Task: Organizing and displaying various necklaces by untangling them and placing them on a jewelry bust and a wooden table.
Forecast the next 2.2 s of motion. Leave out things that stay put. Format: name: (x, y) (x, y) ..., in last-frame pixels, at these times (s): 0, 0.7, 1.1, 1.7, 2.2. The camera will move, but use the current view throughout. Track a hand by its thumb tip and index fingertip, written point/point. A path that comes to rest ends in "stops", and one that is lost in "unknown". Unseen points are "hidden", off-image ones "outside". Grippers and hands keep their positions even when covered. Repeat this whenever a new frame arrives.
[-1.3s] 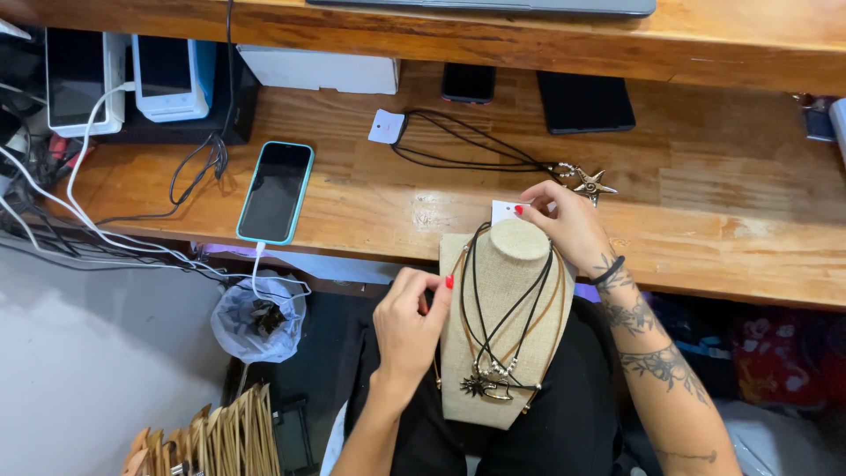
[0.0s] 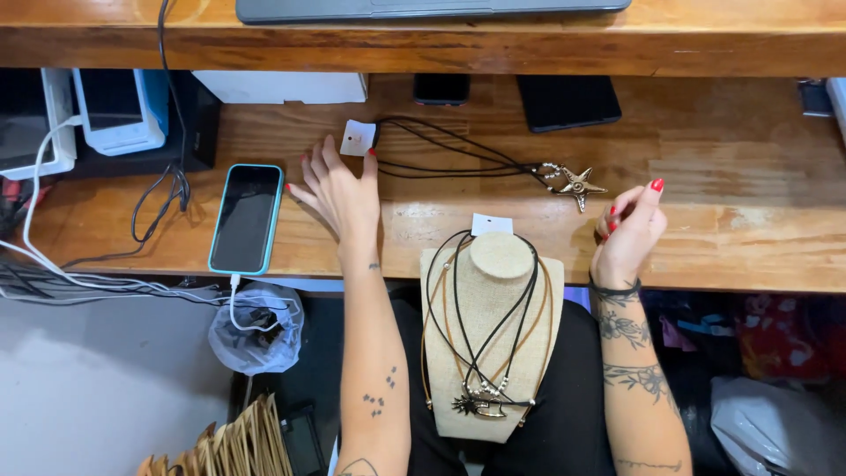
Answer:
black cord necklace with gold starfish pendant and white tag: (476, 159) (475, 158) (476, 159) (487, 170) (560, 157)
left hand: (369, 152)/(328, 140) (377, 152)/(337, 139) (379, 148)/(365, 145) (408, 148)/(397, 147) (565, 140)/(561, 136)
right hand: (663, 183)/(613, 213) (635, 178)/(598, 210) (627, 179)/(594, 211) (626, 181)/(592, 213) (519, 206)/(556, 152)

